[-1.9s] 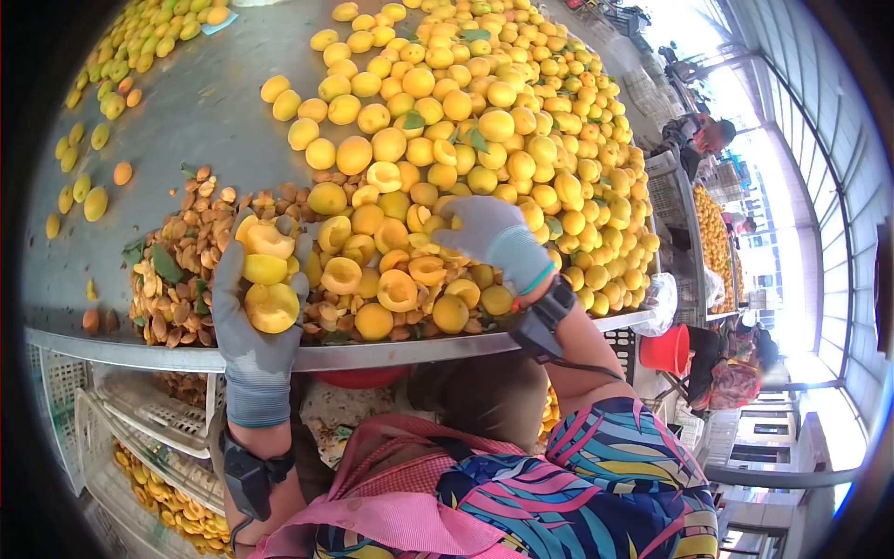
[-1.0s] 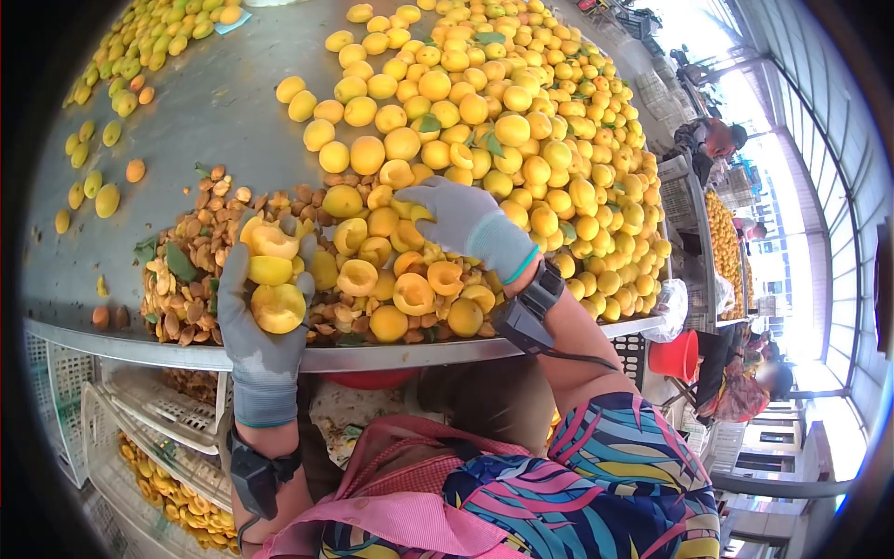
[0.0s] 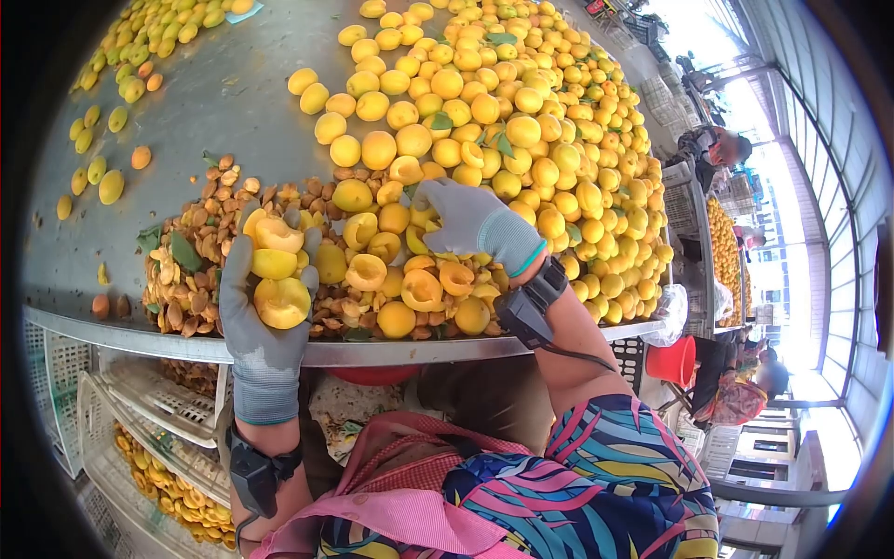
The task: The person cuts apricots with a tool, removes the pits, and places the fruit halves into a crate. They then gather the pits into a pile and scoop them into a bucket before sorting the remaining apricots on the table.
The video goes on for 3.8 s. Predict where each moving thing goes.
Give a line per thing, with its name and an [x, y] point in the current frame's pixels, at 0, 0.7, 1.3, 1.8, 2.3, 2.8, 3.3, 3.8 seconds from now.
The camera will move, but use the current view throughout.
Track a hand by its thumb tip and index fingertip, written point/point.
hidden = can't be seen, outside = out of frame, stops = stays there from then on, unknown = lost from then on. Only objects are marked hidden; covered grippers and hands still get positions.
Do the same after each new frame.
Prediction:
handful of apricot halves: [277, 270] [290, 270] [323, 318] [221, 482] [207, 554] outside [131, 509] hidden
left hand: [238, 245]/[262, 210] [246, 245]/[279, 217] [265, 298]/[297, 265] [201, 467]/[192, 437] [192, 539]/[181, 514] outside/[169, 549] [130, 532]/[123, 506] [103, 417]/[111, 362]
right hand: [432, 243]/[421, 201] [438, 223]/[435, 189] [334, 332]/[332, 271] [232, 509]/[188, 483] outside outside outside/[182, 537] [310, 427]/[297, 385]

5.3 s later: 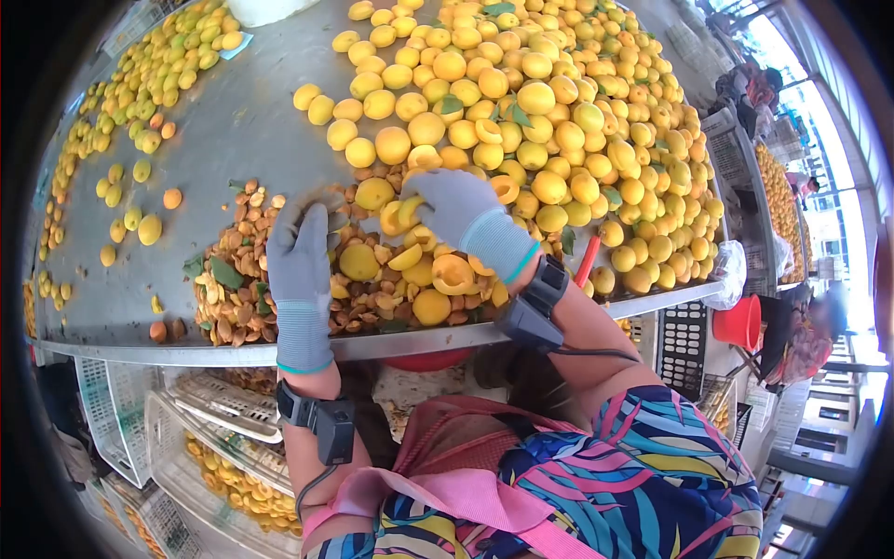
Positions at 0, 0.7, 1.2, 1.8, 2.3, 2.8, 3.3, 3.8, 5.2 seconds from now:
handful of greenish apricot halves: [400, 215] [339, 228] [380, 249] [249, 248] [245, 248] [280, 233] [308, 225] [262, 235] [246, 250]
left hand: [314, 208]/[320, 190] [316, 196]/[339, 197] [371, 218]/[394, 195] [201, 232]/[233, 197] [204, 236]/[223, 207] [242, 218]/[265, 189] [261, 203]/[292, 180] [219, 228]/[235, 193] [200, 246]/[224, 205]
right hand: [417, 207]/[411, 185] [463, 236]/[455, 215] [445, 195]/[437, 188] [370, 219]/[355, 179] [420, 190]/[419, 176] [504, 235]/[489, 213] [484, 205]/[483, 196] [448, 232]/[435, 211] [299, 227]/[288, 180]

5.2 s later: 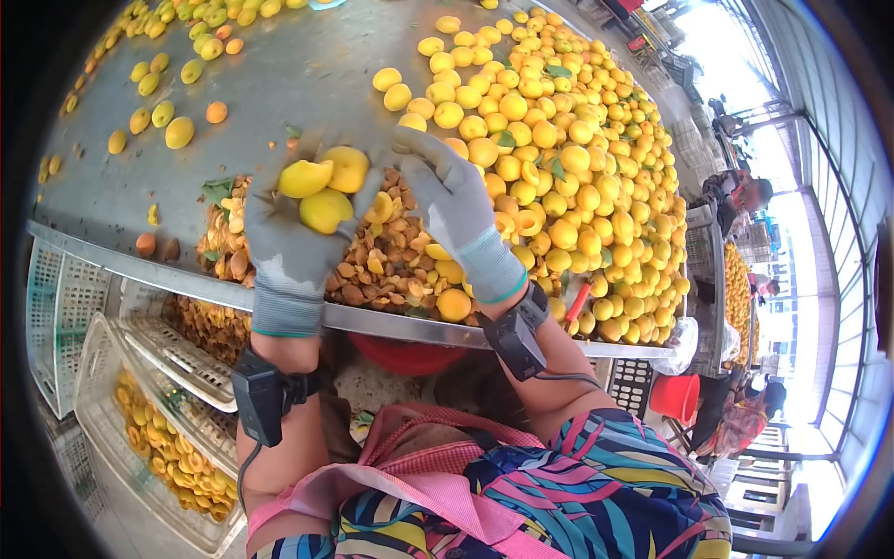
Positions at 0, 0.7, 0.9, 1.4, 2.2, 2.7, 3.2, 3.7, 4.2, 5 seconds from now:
handful of greenish apricot halves: [324, 186] [336, 204] [391, 224] [372, 247] hidden hidden hidden hidden hidden hidden
handful of apricot halves: hidden hidden hidden hidden hidden hidden hidden [459, 257] [457, 227] [508, 287]
left hand: [278, 159]/[319, 133] [310, 168]/[333, 156] [375, 178]/[405, 173] [332, 206]/[375, 192] [121, 390]/[121, 366] [469, 332]/[447, 289] [485, 275]/[457, 246] [485, 264]/[469, 249] [469, 232]/[443, 212] [518, 283]/[502, 272]
right hand: [390, 187]/[388, 142] [418, 187]/[411, 176] [434, 183]/[425, 166] [444, 234]/[420, 192] [548, 332]/[553, 298] [548, 324]/[552, 292] [527, 312]/[541, 266] [515, 321]/[532, 285] [511, 317]/[537, 285] [575, 299]/[554, 283]

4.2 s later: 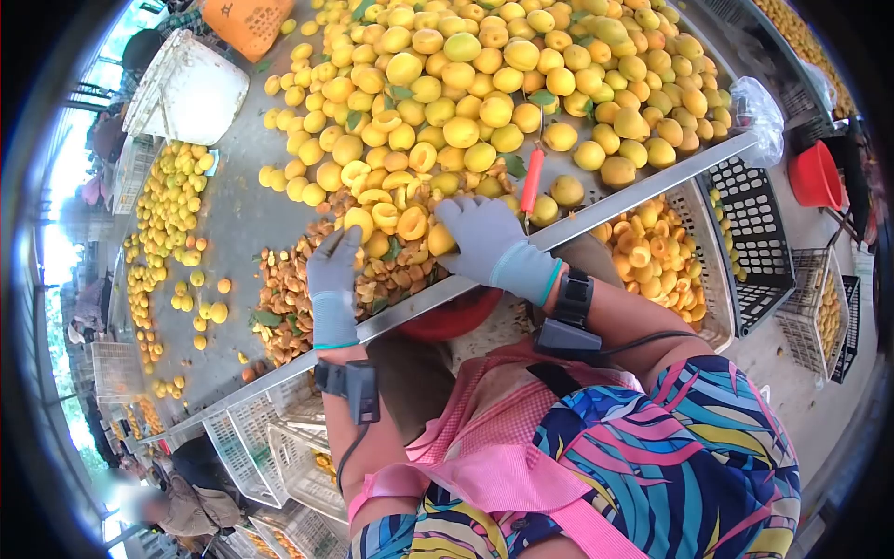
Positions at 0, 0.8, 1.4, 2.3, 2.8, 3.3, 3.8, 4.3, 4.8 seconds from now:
handful of apricot halves: [356, 231] [394, 254] [395, 250] [385, 265] [392, 263] [425, 257] [529, 285] [662, 256] hidden
greenish apricot half: hidden hidden hidden hidden hidden [399, 251] [460, 236] [410, 278] [372, 283]
left hand: [357, 230]/[345, 228] [386, 252]/[390, 242] [377, 249]/[390, 233] [339, 275]/[365, 241] [367, 279]/[372, 245] [384, 280]/[382, 233] [444, 249]/[447, 216] [373, 275]/[396, 252] [343, 265]/[369, 240]
right hand: [446, 261]/[448, 214] [448, 217]/[448, 205] [442, 202]/[419, 218] [474, 243]/[440, 217] [456, 252]/[425, 225] [466, 211]/[422, 217] [551, 237]/[513, 231] [689, 240]/[664, 226] [607, 227]/[589, 202]

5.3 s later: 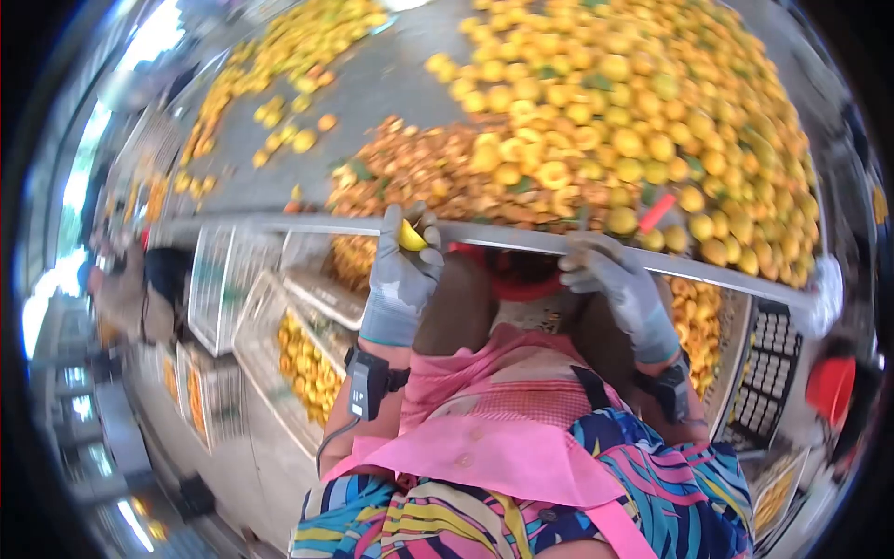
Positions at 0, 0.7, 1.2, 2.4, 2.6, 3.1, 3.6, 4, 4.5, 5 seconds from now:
handful of apricot halves: hidden hidden [537, 148] [560, 154] [557, 150] [554, 109] [617, 132] [651, 128] [647, 129] [603, 134]
left hand: [388, 209]/[415, 208] [270, 271]/[279, 259] [540, 180]/[532, 112] [564, 163]/[567, 129] [555, 160]/[574, 129] [544, 110]/[555, 91] [613, 153]/[613, 89] [540, 167]/[540, 126] [532, 174]/[533, 131] [611, 147]/[612, 103]
right hand: [595, 252]/[575, 243] [574, 238]/[548, 237] [658, 119]/[635, 101] [655, 121]/[636, 110] [653, 119]/[633, 111] [613, 125]/[587, 118] [641, 125]/[615, 106] [678, 128]/[656, 111] [677, 130]/[652, 112] [627, 129]/[601, 118]

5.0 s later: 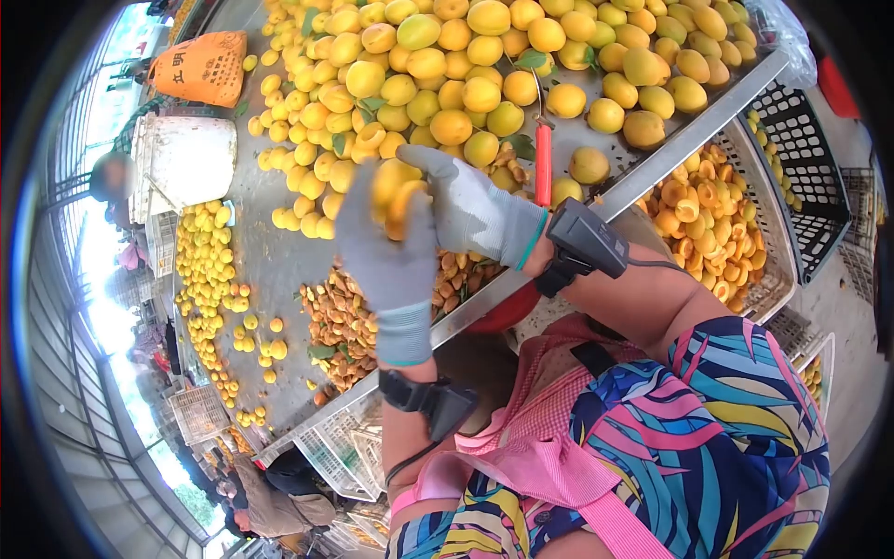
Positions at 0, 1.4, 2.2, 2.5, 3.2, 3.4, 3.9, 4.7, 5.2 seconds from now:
handful of apricot halves: [397, 194] [427, 167] [427, 167] [425, 172] [424, 176] [424, 175] [415, 189] [487, 327] [738, 286]
few apricot pieces: hidden hidden [364, 261] [404, 262] [411, 263] [403, 260] [350, 272] hidden hidden
left hand: [415, 199]/[365, 166] [417, 278]/[403, 236] [375, 267]/[363, 253] [419, 269]/[400, 246] [420, 264]/[399, 241] [419, 261]/[401, 241] [322, 265]/[338, 244] [471, 339]/[448, 305] [738, 298]/[743, 248]
right hand: [410, 157]/[388, 165] [431, 142]/[414, 132] [442, 115]/[414, 130] [413, 210]/[412, 127] [434, 126]/[415, 143] [432, 123]/[411, 142] [416, 178]/[392, 153] [484, 253]/[453, 283] [751, 249]/[722, 249]

